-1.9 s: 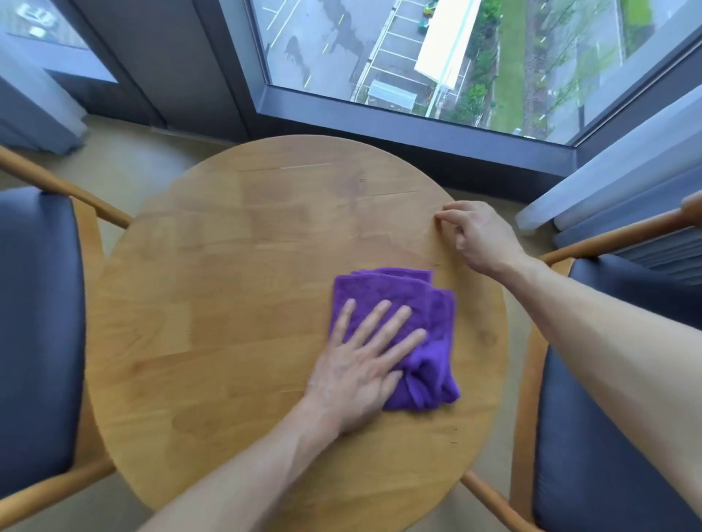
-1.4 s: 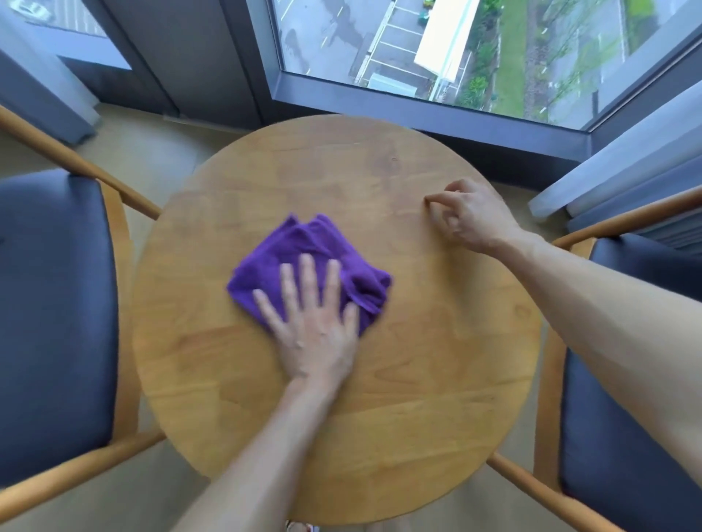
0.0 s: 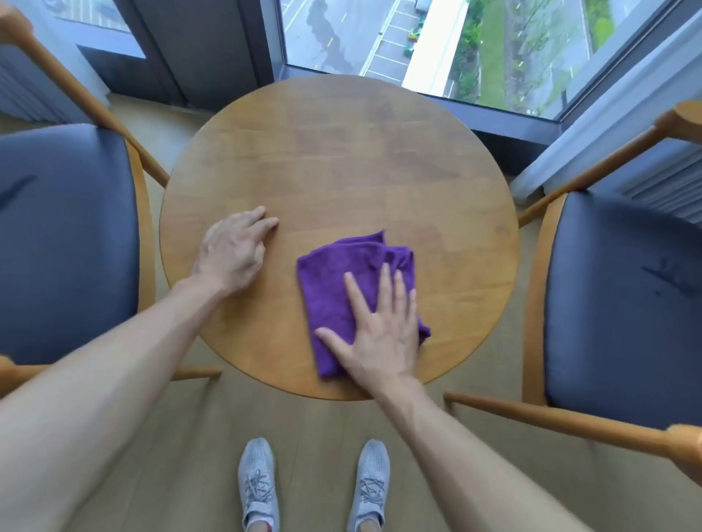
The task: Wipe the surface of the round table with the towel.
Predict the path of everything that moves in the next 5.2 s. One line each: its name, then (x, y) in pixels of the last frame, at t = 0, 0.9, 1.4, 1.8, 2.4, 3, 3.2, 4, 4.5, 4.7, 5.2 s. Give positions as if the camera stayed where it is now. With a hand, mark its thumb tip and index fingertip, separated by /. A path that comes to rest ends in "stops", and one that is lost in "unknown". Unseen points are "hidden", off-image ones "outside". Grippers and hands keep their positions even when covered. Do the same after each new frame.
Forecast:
purple towel: (360, 301) (318, 328) (223, 250) (283, 166) (272, 142) (413, 125) (347, 98) (460, 142) (359, 154) (337, 171) (459, 205)
left hand: (259, 240)/(272, 218) (255, 211)/(267, 204) (155, 185)/(179, 176) (162, 201)/(183, 188) (202, 213)/(194, 199) (270, 183)/(258, 148) (271, 182)/(259, 146) (260, 186)/(260, 160) (254, 184)/(257, 160) (252, 189)/(258, 164) (276, 190)/(260, 161)
right hand: (322, 328)/(353, 276) (285, 368)/(294, 311) (187, 284)/(191, 233) (250, 178)/(267, 142) (246, 160)/(251, 123) (380, 126)/(405, 100) (311, 104)/(329, 75) (434, 142)/(456, 120) (321, 165)/(349, 129) (309, 193)/(320, 152) (419, 214)/(447, 185)

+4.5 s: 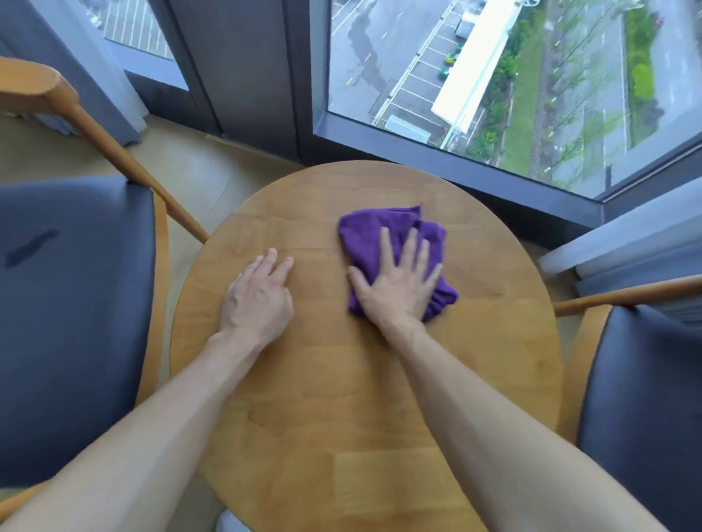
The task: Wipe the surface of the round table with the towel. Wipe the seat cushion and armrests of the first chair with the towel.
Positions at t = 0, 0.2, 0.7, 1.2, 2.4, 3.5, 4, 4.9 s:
purple towel: (396, 261) (370, 279) (499, 335) (300, 347) (27, 293) outside outside outside
left hand: (280, 284)/(286, 254) (277, 288)/(286, 257) (302, 293)/(289, 257) (248, 341)/(226, 341) outside/(19, 247) outside outside (17, 209)/outside
right hand: (353, 268)/(389, 231) (337, 302)/(354, 256) (453, 335)/(488, 306) (272, 344)/(291, 312) (53, 254)/(28, 271) outside outside (54, 246)/(52, 211)

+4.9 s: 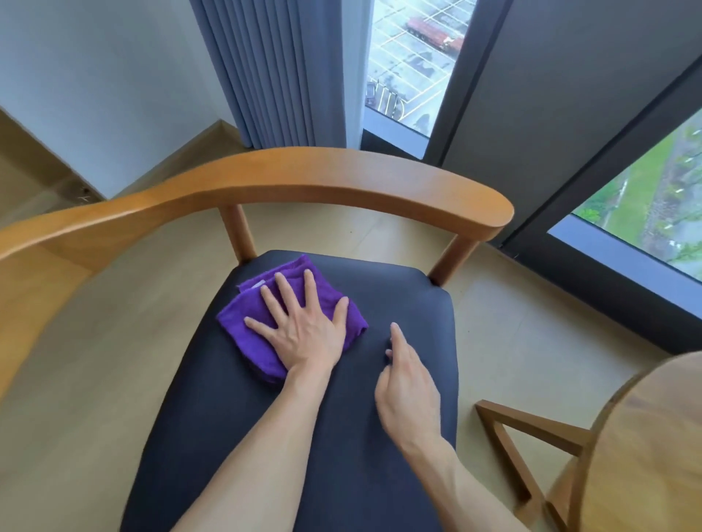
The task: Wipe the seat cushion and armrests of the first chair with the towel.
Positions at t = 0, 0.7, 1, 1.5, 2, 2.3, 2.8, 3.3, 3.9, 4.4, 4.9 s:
purple towel: (290, 316) (338, 283) (374, 299) (196, 339) (388, 388) (270, 348) (412, 387) (419, 319) (409, 356) (402, 420) (400, 443)
left hand: (344, 299)/(303, 270) (366, 270)/(359, 263) (377, 298)/(378, 281) (196, 311)/(198, 310) (436, 415)/(418, 399) (292, 364)/(286, 341) (447, 414)/(445, 391) (452, 317)/(445, 309) (436, 398)/(443, 385) (365, 368)/(388, 340) (286, 353)/(287, 324)
right hand: (396, 365)/(394, 319) (427, 365)/(418, 331) (431, 374)/(428, 334) (430, 372)/(417, 348) (438, 350)/(432, 323) (430, 359)/(424, 326) (460, 386)/(450, 362) (503, 352)/(493, 314) (463, 345)/(449, 334) (391, 413)/(410, 358) (392, 488)/(406, 459)

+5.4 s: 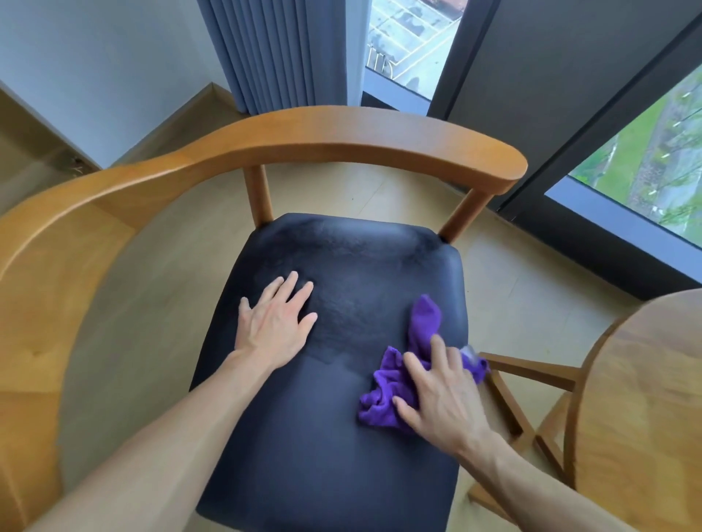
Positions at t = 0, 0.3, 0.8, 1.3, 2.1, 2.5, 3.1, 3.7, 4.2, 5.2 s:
purple towel: (417, 371) (422, 275) (347, 311) (229, 462) (280, 296) (175, 386) (237, 283) (287, 199) (402, 234) (459, 364)
left hand: (312, 311)/(306, 280) (284, 283)/(283, 265) (264, 280)/(271, 286) (256, 275)/(256, 296) (239, 256)/(251, 250) (230, 270)/(242, 254) (219, 251)/(226, 233) (251, 292)/(255, 271) (250, 304)/(257, 274) (370, 360)/(365, 322)
right hand: (397, 402)/(412, 368) (405, 292)/(425, 258) (358, 339)/(355, 292) (249, 492)/(220, 457) (235, 300)/(242, 276) (174, 379)/(169, 363) (183, 333)/(190, 304) (290, 206)/(298, 202) (408, 238)/(409, 221) (476, 379)/(474, 360)

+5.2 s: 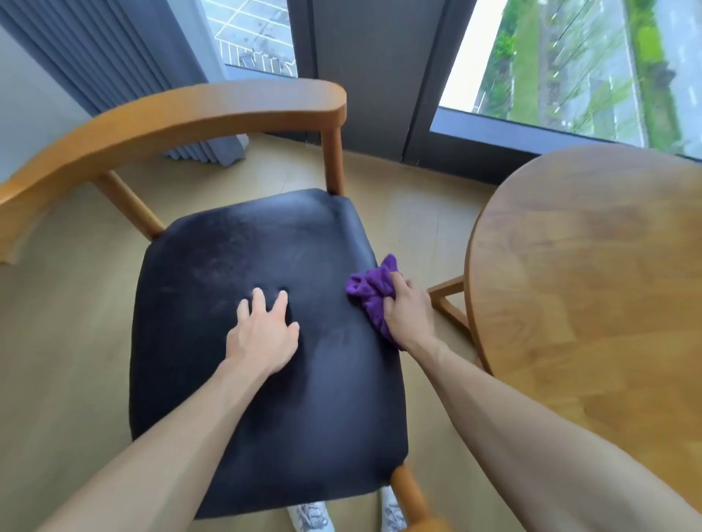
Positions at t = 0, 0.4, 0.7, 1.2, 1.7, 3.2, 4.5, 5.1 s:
purple towel: (376, 294) (387, 413) (361, 399) (315, 347) (378, 445) (254, 424) (299, 331) (203, 198)
left hand: (292, 319)/(279, 288) (296, 326)/(279, 292) (332, 342)/(334, 313) (297, 378)/(309, 349) (371, 489)/(379, 472) (231, 438)/(248, 424) (310, 370)/(314, 334) (210, 193)/(192, 185)
right hand: (393, 300)/(388, 285) (392, 411)/(396, 389) (351, 355)/(366, 347) (377, 309)/(372, 286) (348, 324)/(352, 307) (353, 336)/(343, 312) (354, 347)/(338, 307) (307, 336)/(334, 318)

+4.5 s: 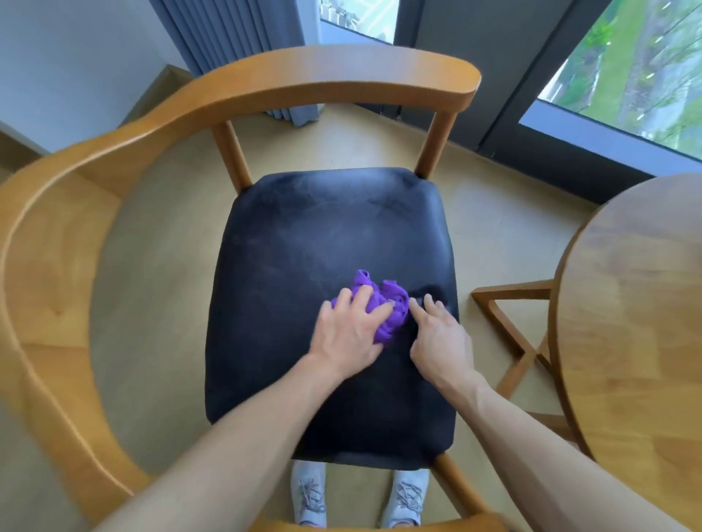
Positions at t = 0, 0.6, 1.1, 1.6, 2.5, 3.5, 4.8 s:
purple towel: (373, 307) (298, 160) (388, 167) (340, 177) (448, 211) (469, 396) (252, 230)
left hand: (378, 346)/(386, 313) (307, 157)/(289, 145) (406, 181)/(409, 160) (354, 154)/(349, 158) (364, 240)/(361, 204) (378, 273)/(375, 236) (211, 184)/(204, 182)
right hand: (423, 334)/(412, 292) (378, 314)/(406, 302) (384, 268)/(404, 264) (416, 197)/(405, 192) (437, 202)/(440, 201) (457, 354)/(464, 347) (350, 259)/(356, 245)

